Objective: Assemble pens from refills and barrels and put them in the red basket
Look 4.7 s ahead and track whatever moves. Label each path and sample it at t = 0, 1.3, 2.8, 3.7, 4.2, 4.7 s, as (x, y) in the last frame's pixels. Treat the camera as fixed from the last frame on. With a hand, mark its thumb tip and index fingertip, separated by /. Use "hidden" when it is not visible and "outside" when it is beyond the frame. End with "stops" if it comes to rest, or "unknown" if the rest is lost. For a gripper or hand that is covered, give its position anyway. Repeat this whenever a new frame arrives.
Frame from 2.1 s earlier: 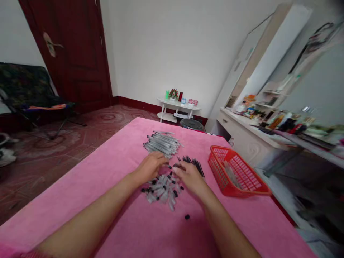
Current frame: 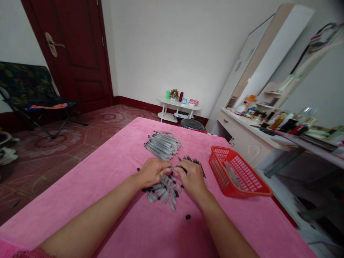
translucent pen barrel: (169, 168) (163, 164) (164, 157) (192, 152) (230, 150) (175, 167)
left hand: (172, 170)/(167, 174) (167, 168)/(161, 178) (163, 154)/(161, 151) (166, 155)/(168, 154) (152, 152)/(154, 155) (166, 170)/(172, 162)
right hand: (176, 167)/(177, 173) (177, 170)/(171, 171) (169, 168)/(168, 175) (190, 159)/(187, 154) (227, 147)/(225, 145) (178, 175)/(174, 170)

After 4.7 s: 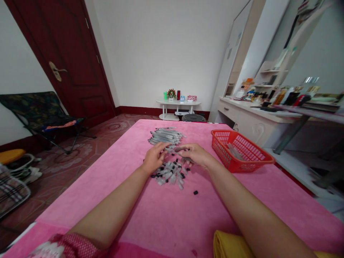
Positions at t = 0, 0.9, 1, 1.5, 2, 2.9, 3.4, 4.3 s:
translucent pen barrel: (176, 148) (210, 127) (209, 128) (200, 132) (204, 122) (196, 145) (234, 147) hidden
black ink refill: hidden (198, 143) (194, 142) (187, 143) (184, 147) hidden hidden hidden
left hand: (168, 153)/(173, 145) (166, 150)/(170, 146) (166, 149)/(170, 147) (180, 153)/(185, 147) (178, 142)/(183, 139) (156, 138)/(157, 137) (159, 143)/(159, 146) (159, 141)/(161, 150)
right hand: (179, 153)/(175, 151) (204, 128)/(204, 131) (202, 129)/(202, 130) (193, 134)/(190, 133) (197, 126)/(194, 131) (194, 147)/(200, 153) (226, 130)/(231, 131) (166, 145)/(167, 145)

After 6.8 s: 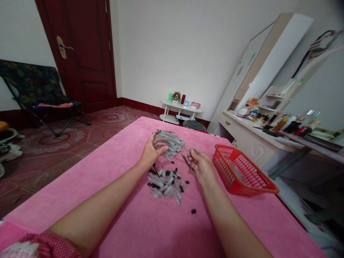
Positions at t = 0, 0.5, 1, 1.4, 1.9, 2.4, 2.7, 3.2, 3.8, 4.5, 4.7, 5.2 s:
translucent pen barrel: (162, 142) (169, 148) (170, 151) (168, 152) (168, 152) (167, 155) (166, 155) (164, 153) (156, 142) (221, 144) (235, 165) hidden
left hand: (170, 147)/(162, 131) (171, 147)/(173, 149) (170, 148)/(171, 150) (169, 148)/(169, 150) (169, 148)/(169, 151) (170, 150)/(167, 154) (169, 149)/(164, 154) (168, 146)/(165, 152) (161, 140)/(161, 144) (166, 149)/(168, 149) (162, 156)/(167, 155) (167, 158)/(170, 158)
right hand: (190, 150)/(190, 152) (184, 150)/(179, 159) (179, 154)/(177, 161) (177, 157)/(177, 161) (177, 157)/(176, 162) (175, 162)/(177, 163) (179, 164)/(178, 165) (169, 164)/(173, 167) unknown

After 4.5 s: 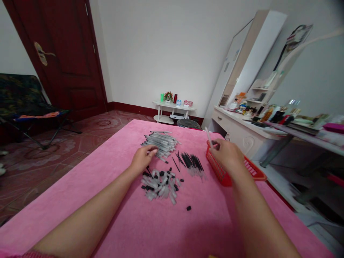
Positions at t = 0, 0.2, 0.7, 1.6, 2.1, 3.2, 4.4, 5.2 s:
translucent pen barrel: (210, 140) (224, 158) hidden hidden hidden hidden hidden hidden
translucent pen barrel: hidden hidden hidden (141, 146) (159, 151) (159, 152) (159, 156) (157, 156)
left hand: (157, 151)/(160, 150) (154, 157)/(160, 156) (159, 159)/(162, 159) (140, 136)/(141, 139) (157, 143)/(155, 145) (158, 145)/(155, 147) (160, 148)/(156, 151) (155, 145)/(152, 149)
right hand: (210, 148)/(208, 145) (218, 149)/(219, 147) (178, 162)/(177, 157) (171, 163)/(170, 165) (169, 158)/(167, 166) (171, 160)/(171, 165) (175, 165)/(173, 165) (172, 168)/(173, 167)

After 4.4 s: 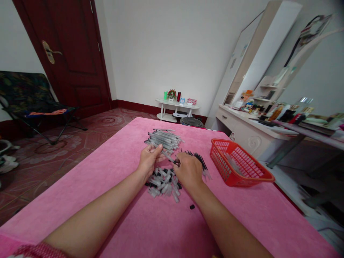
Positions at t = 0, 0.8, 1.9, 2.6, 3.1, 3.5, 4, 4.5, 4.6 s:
translucent pen barrel: (163, 153) (160, 153) (168, 150) (234, 159) hidden hidden hidden hidden hidden
translucent pen barrel: hidden hidden hidden hidden (157, 153) (169, 156) (168, 160) (169, 155) (169, 159)
left hand: (164, 145)/(160, 148) (159, 143)/(155, 146) (167, 145)/(166, 146) (156, 152)/(162, 149) (155, 154)/(159, 153) (167, 157)/(171, 156) (169, 160)/(170, 163) (172, 158)/(169, 163) (172, 162)/(172, 163)
right hand: (179, 163)/(177, 163) (176, 166)/(176, 165) (180, 160)/(183, 157) (232, 147)/(237, 149) (207, 150)/(207, 150) (178, 160)/(178, 156) (176, 162)/(178, 169) (177, 158)/(176, 161) (177, 159)/(177, 167)

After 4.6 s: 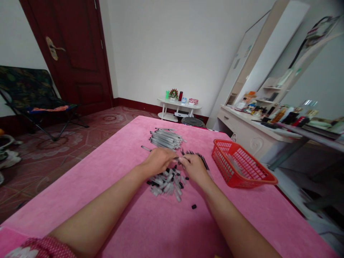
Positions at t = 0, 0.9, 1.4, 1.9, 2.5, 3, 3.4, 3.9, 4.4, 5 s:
translucent pen barrel: (172, 158) (166, 150) (168, 150) (167, 150) (166, 150) (167, 152) (164, 152) (165, 151) (157, 144) (216, 136)
left hand: (175, 161)/(175, 162) (163, 142)/(162, 140) (165, 142)/(162, 142) (165, 143)/(162, 143) (165, 143)/(162, 143) (165, 143)/(163, 145) (161, 141)/(159, 145) (166, 142)/(163, 144) (157, 136)/(156, 139) (165, 145)/(167, 143)
right hand: (180, 158)/(180, 167) (175, 158)/(173, 167) (176, 158)/(175, 165) (176, 159)/(178, 162) (176, 160)/(176, 164) (176, 162)/(177, 165) (180, 163)/(179, 166) (174, 161)/(175, 164) (198, 163)/(204, 166) (220, 146)/(220, 145)

